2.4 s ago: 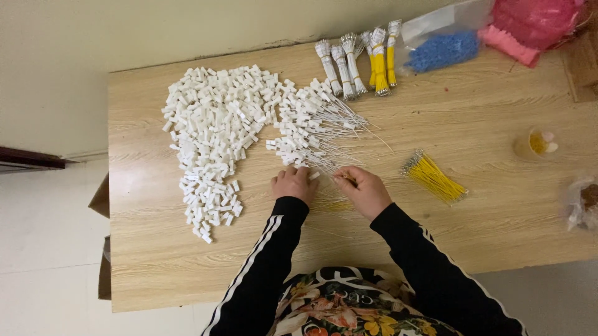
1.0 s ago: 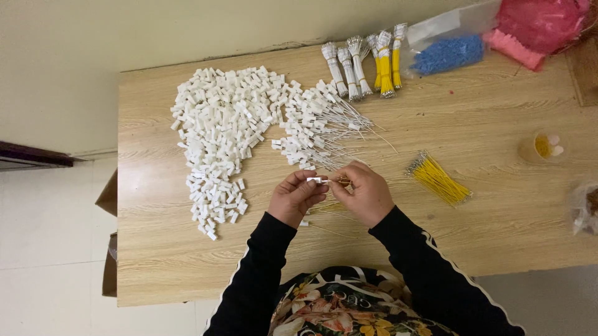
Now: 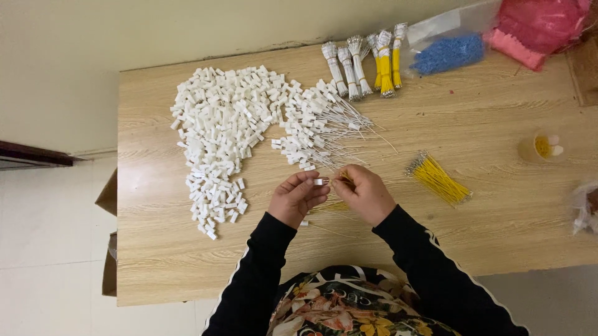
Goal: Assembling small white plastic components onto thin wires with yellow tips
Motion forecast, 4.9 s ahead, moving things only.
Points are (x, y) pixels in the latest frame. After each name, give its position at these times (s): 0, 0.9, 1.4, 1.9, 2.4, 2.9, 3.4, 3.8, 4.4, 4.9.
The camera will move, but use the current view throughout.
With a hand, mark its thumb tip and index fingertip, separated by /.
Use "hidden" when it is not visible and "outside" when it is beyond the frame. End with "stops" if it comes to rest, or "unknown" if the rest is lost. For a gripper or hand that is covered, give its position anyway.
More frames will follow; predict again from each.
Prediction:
few thin yellow wires: (343, 179) (344, 180) (344, 180) (343, 184) (338, 185) (329, 190) (334, 186) (333, 187) (337, 181) hidden
left hand: (311, 182)/(317, 174) (313, 180)/(318, 175) (310, 179)/(315, 174) (312, 179)/(317, 175) (315, 183)/(317, 179) (312, 193)/(314, 189) (311, 188)/(315, 184) (312, 189)/(315, 186) (314, 186)/(316, 183) (311, 174)/(307, 165)
right hand: (335, 185)/(337, 180) (334, 182)/(339, 180) (335, 184)/(339, 181) (334, 185)/(338, 184) (328, 189)/(331, 185) (326, 194)/(330, 197) (328, 190)/(328, 191) (327, 193)/(328, 191) (334, 189)/(333, 190) (349, 169)/(347, 173)

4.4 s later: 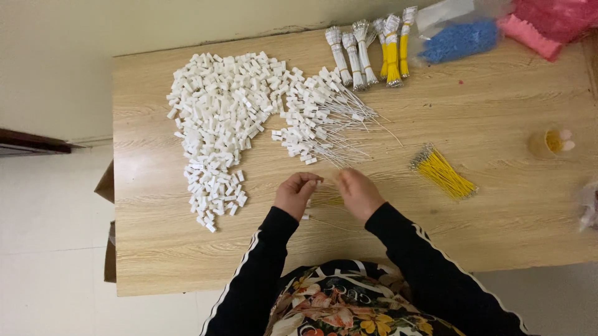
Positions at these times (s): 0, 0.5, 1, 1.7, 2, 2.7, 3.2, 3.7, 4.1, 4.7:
white connector with white wire: hidden (313, 160) (309, 167) (322, 172) (317, 174) (315, 173) (322, 176) (323, 179) hidden hidden
few thin yellow wires: (339, 175) hidden hidden (341, 176) (342, 173) (342, 172) (341, 174) (337, 173) (344, 166) (347, 160)
left hand: (315, 180)/(317, 176) (312, 167)/(308, 158) (315, 172)/(314, 163) (320, 176)/(322, 175) (320, 176)/(319, 169) (314, 176)/(315, 168) (317, 179)/(318, 171) (318, 179)/(321, 173) (307, 180)/(309, 176) (304, 152)/(305, 143)
right hand: (335, 184)/(334, 184) (351, 164)/(350, 168) (339, 173)/(337, 175) (329, 176)/(326, 172) (329, 178)/(332, 171) (333, 175)/(335, 173) (330, 175)/(331, 174) (330, 175)/(332, 175) (343, 168)/(343, 169) (347, 163)/(342, 161)

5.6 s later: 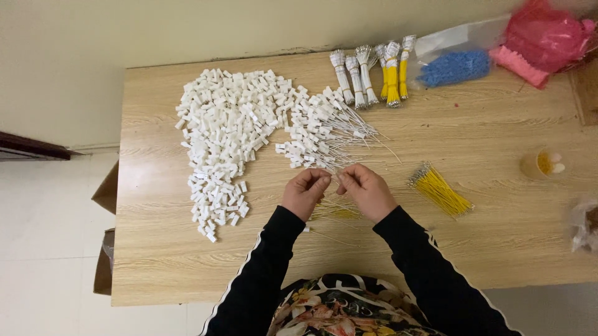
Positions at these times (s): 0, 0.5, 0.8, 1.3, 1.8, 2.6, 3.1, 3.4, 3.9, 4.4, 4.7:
white connector with white wire: (328, 175) (325, 181) (324, 180) (326, 183) (323, 192) hidden hidden hidden hidden hidden hidden
white connector with white wire: hidden hidden hidden hidden hidden hidden (322, 173) (326, 177) (318, 182) (323, 183) (328, 188)
few thin yellow wires: (346, 175) (351, 179) (349, 179) (345, 178) (335, 186) (351, 176) (347, 175) (345, 177) (347, 182) (346, 184) (345, 187)
left hand: (328, 178)/(328, 176) (319, 179)/(322, 176) (317, 177)/(322, 175) (319, 179)/(323, 176) (319, 190)/(319, 187) (303, 166)/(304, 160) (324, 177)/(326, 170) (326, 182)/(327, 180) (313, 177)/(322, 170) (317, 182)/(319, 169) (325, 189)/(325, 177)
right hand: (342, 175)/(338, 178) (341, 184)/(342, 182) (339, 186)/(341, 184) (340, 184)/(340, 184) (332, 194)/(333, 193) (347, 178)/(345, 174) (343, 179)/(342, 174) (341, 182)/(338, 179) (338, 186)/(338, 184) (337, 188)/(339, 186) (337, 192)/(340, 189)

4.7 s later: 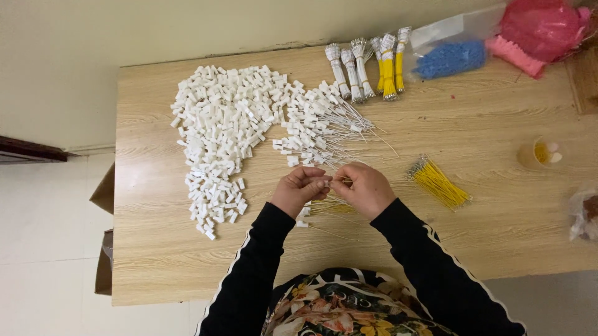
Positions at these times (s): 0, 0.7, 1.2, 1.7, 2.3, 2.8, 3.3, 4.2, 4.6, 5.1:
white connector with white wire: hidden hidden hidden (299, 146) (316, 171) (320, 175) (318, 174) (309, 183) hidden hidden
left hand: (322, 184)/(322, 172) (319, 193)/(318, 186) (295, 152)/(296, 140) (297, 150)/(299, 144) (309, 161)/(319, 166) (315, 164)/(322, 172) (314, 161)/(320, 172) (310, 185)/(306, 189) (302, 170)/(301, 160) (354, 180)/(356, 170)
right hand: (334, 187)/(337, 183) (327, 194)/(330, 195) (353, 167)/(353, 168) (345, 168)/(346, 162) (335, 175)/(336, 173) (336, 179)/(336, 176) (334, 179)/(334, 176) (391, 168)/(399, 160) (382, 161)/(383, 160) (382, 129)/(382, 130)

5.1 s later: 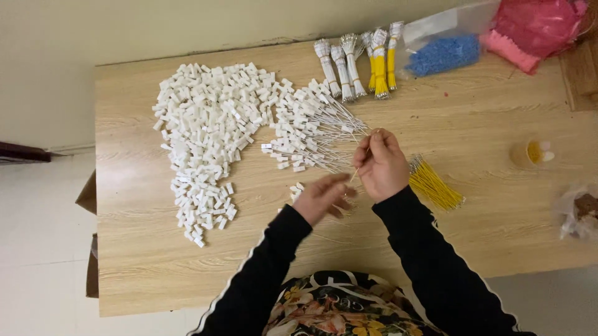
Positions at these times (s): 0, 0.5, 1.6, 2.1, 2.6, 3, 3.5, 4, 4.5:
white connector with white wire: hidden hidden (273, 169) (311, 189) (314, 187) (317, 189) (317, 192) (302, 187) hidden
left hand: (346, 188)/(349, 175) (324, 196)/(325, 195) (280, 172)/(278, 162) (313, 192)/(312, 179) (310, 190)/(311, 180) (311, 189)/(313, 180) (310, 191)/(314, 185) (307, 198)/(305, 193) (297, 201)/(299, 197)
right hand: (374, 133)/(374, 135) (338, 199)/(328, 188) (334, 182)/(333, 178) (326, 194)/(327, 189) (327, 195)/(329, 191) (326, 192)/(330, 189) (325, 194)/(326, 191) (378, 180)/(380, 170) (414, 181)/(421, 179)

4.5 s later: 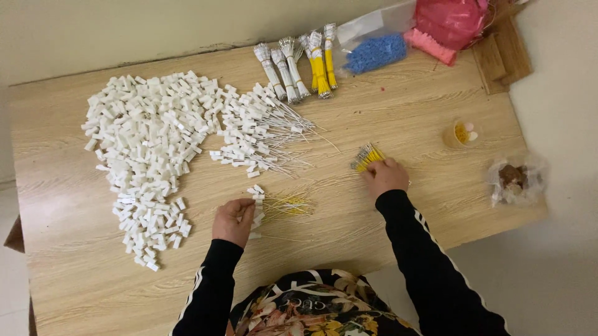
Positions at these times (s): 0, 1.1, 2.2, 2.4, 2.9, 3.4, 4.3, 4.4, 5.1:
white connector with white wire: hidden hidden (256, 178) (263, 182) (260, 187) (263, 191) (266, 192) (266, 193) (264, 198)
small bunch of yellow wires with metal tips: (371, 159) (368, 151) (298, 167) (294, 175) (297, 177) (293, 182) (292, 180) (289, 184) (281, 187)
left hand: (253, 207)/(255, 203) (249, 188)/(246, 181) (256, 185)/(258, 179) (261, 186)/(264, 180) (251, 186)/(258, 182) (252, 187)/(260, 184) (256, 188)/(262, 185) (256, 188)/(263, 185) (260, 197)/(260, 195)
right hand: (364, 173)/(370, 170) (359, 149)/(357, 152) (284, 177)/(286, 174) (278, 181)/(279, 181) (285, 182)/(286, 184) (284, 189)/(285, 190) (285, 191)/(289, 193) (280, 194)/(286, 194) (275, 199)/(283, 203)

